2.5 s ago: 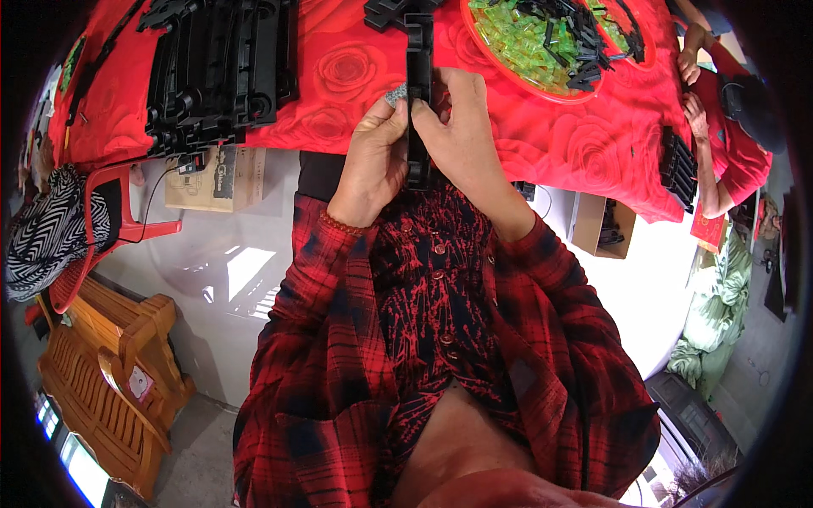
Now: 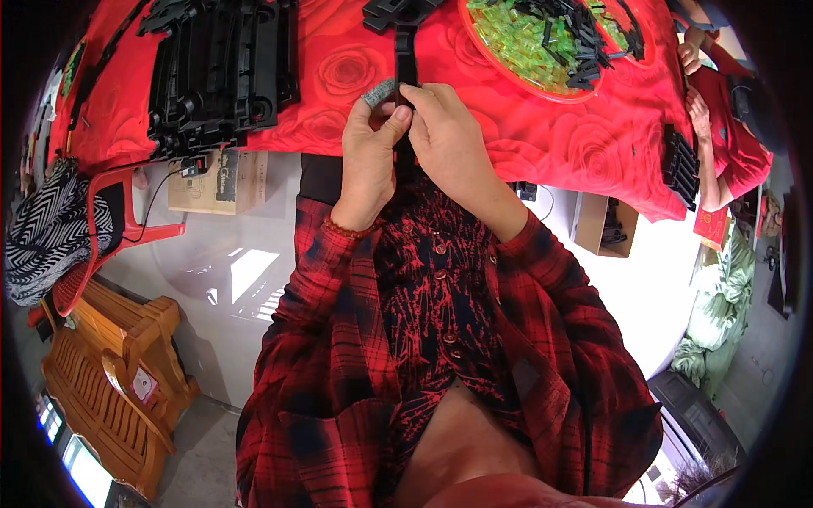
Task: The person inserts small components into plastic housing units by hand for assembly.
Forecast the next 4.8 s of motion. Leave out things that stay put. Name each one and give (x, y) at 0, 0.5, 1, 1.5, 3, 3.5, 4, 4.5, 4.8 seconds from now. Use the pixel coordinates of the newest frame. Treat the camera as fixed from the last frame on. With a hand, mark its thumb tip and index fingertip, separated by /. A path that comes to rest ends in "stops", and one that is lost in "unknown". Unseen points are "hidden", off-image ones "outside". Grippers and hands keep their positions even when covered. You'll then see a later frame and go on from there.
long black plastic housing: (405, 91) (413, 96) (412, 100) (408, 101) (433, 83) (427, 90) (426, 85) (431, 88) (438, 86)
small green level vial: hidden hidden hidden (407, 100) hidden hidden (433, 82) (432, 79) (438, 78)
left hand: (406, 109)/(394, 86) (412, 108)/(403, 87) (411, 107)/(401, 90) (407, 109)/(404, 94) (418, 86)/(408, 72) (420, 89)/(410, 79) (419, 84)/(414, 70) (431, 113)/(429, 74) (438, 117)/(433, 68)
right hand: (416, 112)/(408, 86) (422, 118)/(428, 82) (421, 121)/(428, 81) (420, 115)/(429, 69) (429, 102)/(453, 63) (428, 106)/(445, 62) (439, 89)/(441, 70) (440, 79)/(438, 70) (444, 73)/(442, 65)

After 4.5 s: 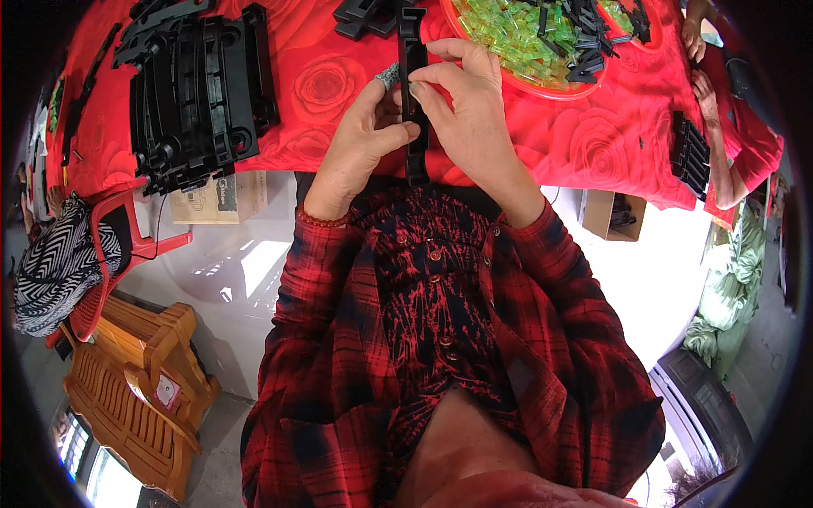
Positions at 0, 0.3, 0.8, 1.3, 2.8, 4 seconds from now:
small green level vial: (414, 88) (420, 88) (425, 96) (430, 87) hidden (422, 87)
right hand: (423, 87)/(420, 77) (426, 81)/(423, 73) (434, 82)/(428, 76) (448, 70)/(441, 62) (427, 87)/(430, 61) (427, 94)/(429, 72)

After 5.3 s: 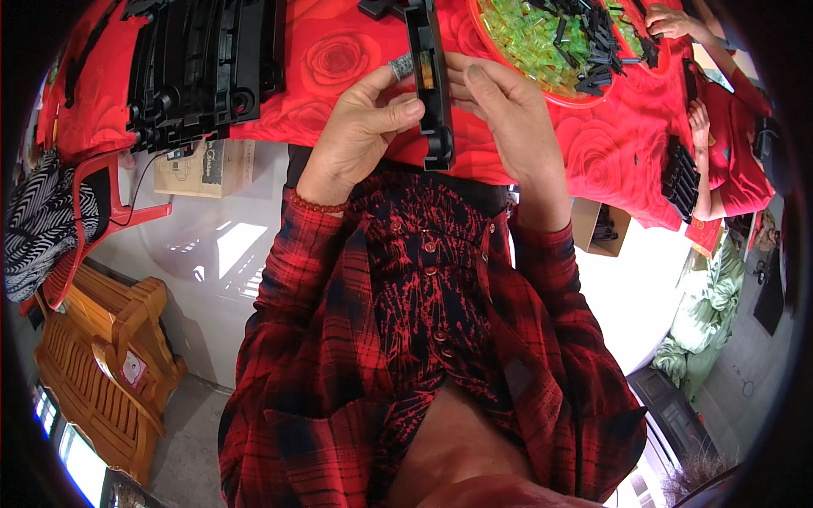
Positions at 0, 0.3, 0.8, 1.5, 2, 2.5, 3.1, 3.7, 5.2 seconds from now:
long black plastic housing: (431, 79) (439, 81) (458, 81) (447, 87) (428, 84) (414, 75) (413, 78) (425, 85) (429, 90)
small green level vial: (427, 70) (435, 72) (448, 77) (435, 91) hidden hidden (411, 78) (421, 87) (423, 90)
left hand: (418, 103)/(423, 64) (432, 115)/(431, 69) (431, 99)/(429, 68) (424, 85)/(431, 75) (415, 84)/(427, 77) (416, 92)/(412, 77) (407, 86)/(408, 76) (416, 93)/(418, 78) (419, 105)/(421, 80)
right hand: (470, 68)/(443, 57) (447, 80)/(445, 61) (461, 92)/(453, 61) (447, 102)/(445, 63) (429, 113)/(446, 58) (424, 115)/(447, 52) (423, 116)/(446, 55) (434, 111)/(442, 72) (435, 112)/(445, 76)

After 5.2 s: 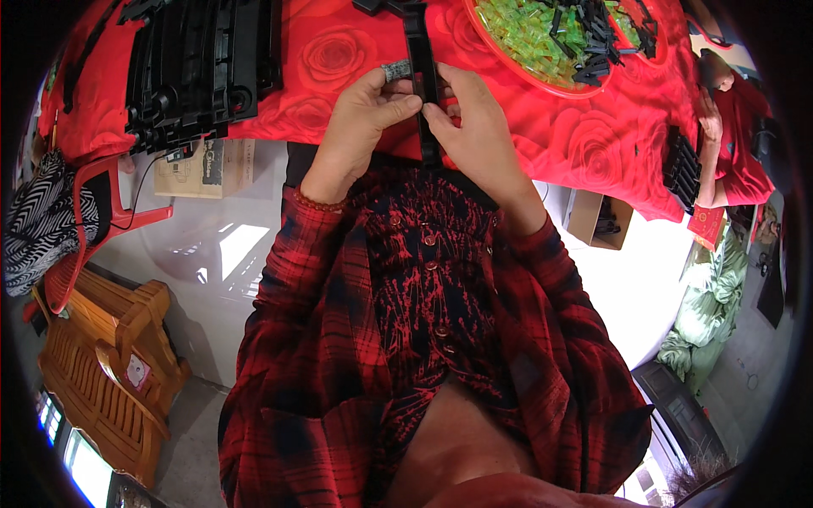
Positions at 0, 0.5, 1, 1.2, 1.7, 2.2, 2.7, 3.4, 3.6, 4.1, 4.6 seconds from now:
left hand: (416, 98)/(417, 73) (417, 104)/(418, 78) (416, 91)/(423, 81) (407, 88)/(406, 82) (410, 87)/(410, 88) (416, 82)/(420, 88) (437, 94)/(429, 90) (397, 70)/(436, 69) (398, 71)/(428, 62) (405, 76)/(428, 61) (401, 71)/(427, 73)
right hand: (432, 105)/(441, 69) (427, 108)/(438, 66) (430, 109)/(436, 69) (418, 120)/(425, 68) (420, 122)/(430, 63) (422, 116)/(434, 62) (468, 60)/(461, 56) (421, 92)/(444, 57) (419, 95)/(435, 66) (420, 95)/(433, 74) (430, 92)/(467, 46)

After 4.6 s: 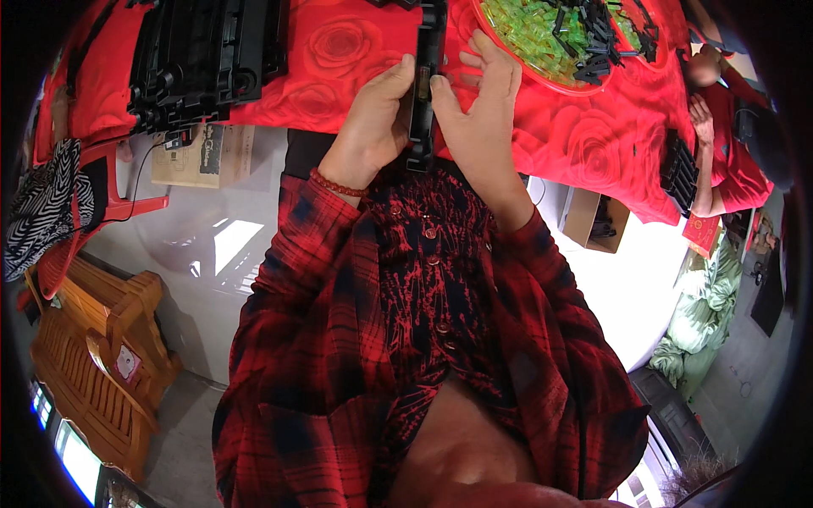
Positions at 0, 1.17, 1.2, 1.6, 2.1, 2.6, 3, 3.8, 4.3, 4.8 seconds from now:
left hand: (407, 60)/(432, 64) (414, 79)/(405, 47) (414, 80)/(406, 48) (414, 78)/(419, 53) (417, 83)/(418, 54) (424, 99)/(425, 63) (432, 104)/(429, 70) (430, 100)/(440, 87) (421, 92)/(413, 59) (422, 93)/(418, 63)
right hand: (435, 81)/(473, 39) (433, 92)/(443, 39) (433, 93)/(442, 39) (435, 93)/(456, 44) (432, 82)/(442, 56) (423, 97)/(427, 62) (439, 87)/(438, 63) (435, 91)/(432, 68) (438, 83)/(446, 66) (429, 80)/(438, 69)

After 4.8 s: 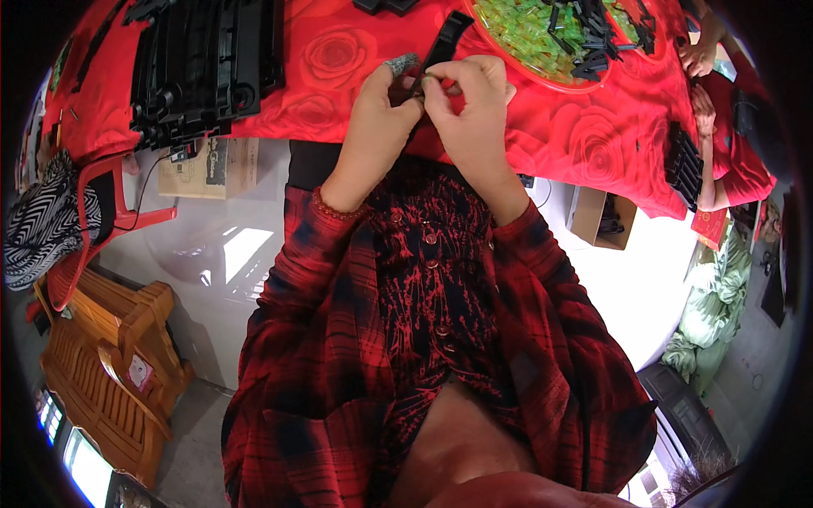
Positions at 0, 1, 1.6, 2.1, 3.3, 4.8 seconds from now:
long black plastic housing: (418, 89) (428, 87) (431, 91) (428, 92) (427, 92) (433, 94)
small green level vial: (422, 86) (461, 64) (433, 83) (425, 91) (425, 88) hidden
left hand: (418, 99)/(413, 69) (415, 112)/(417, 60) (413, 116)/(416, 61) (419, 117)/(415, 63) (430, 95)/(430, 76) (412, 69)/(430, 66)
right hand: (424, 87)/(432, 75) (479, 65)/(467, 62) (446, 82)/(444, 69) (437, 82)/(439, 76) (440, 100)/(434, 77) (431, 94)/(436, 54)

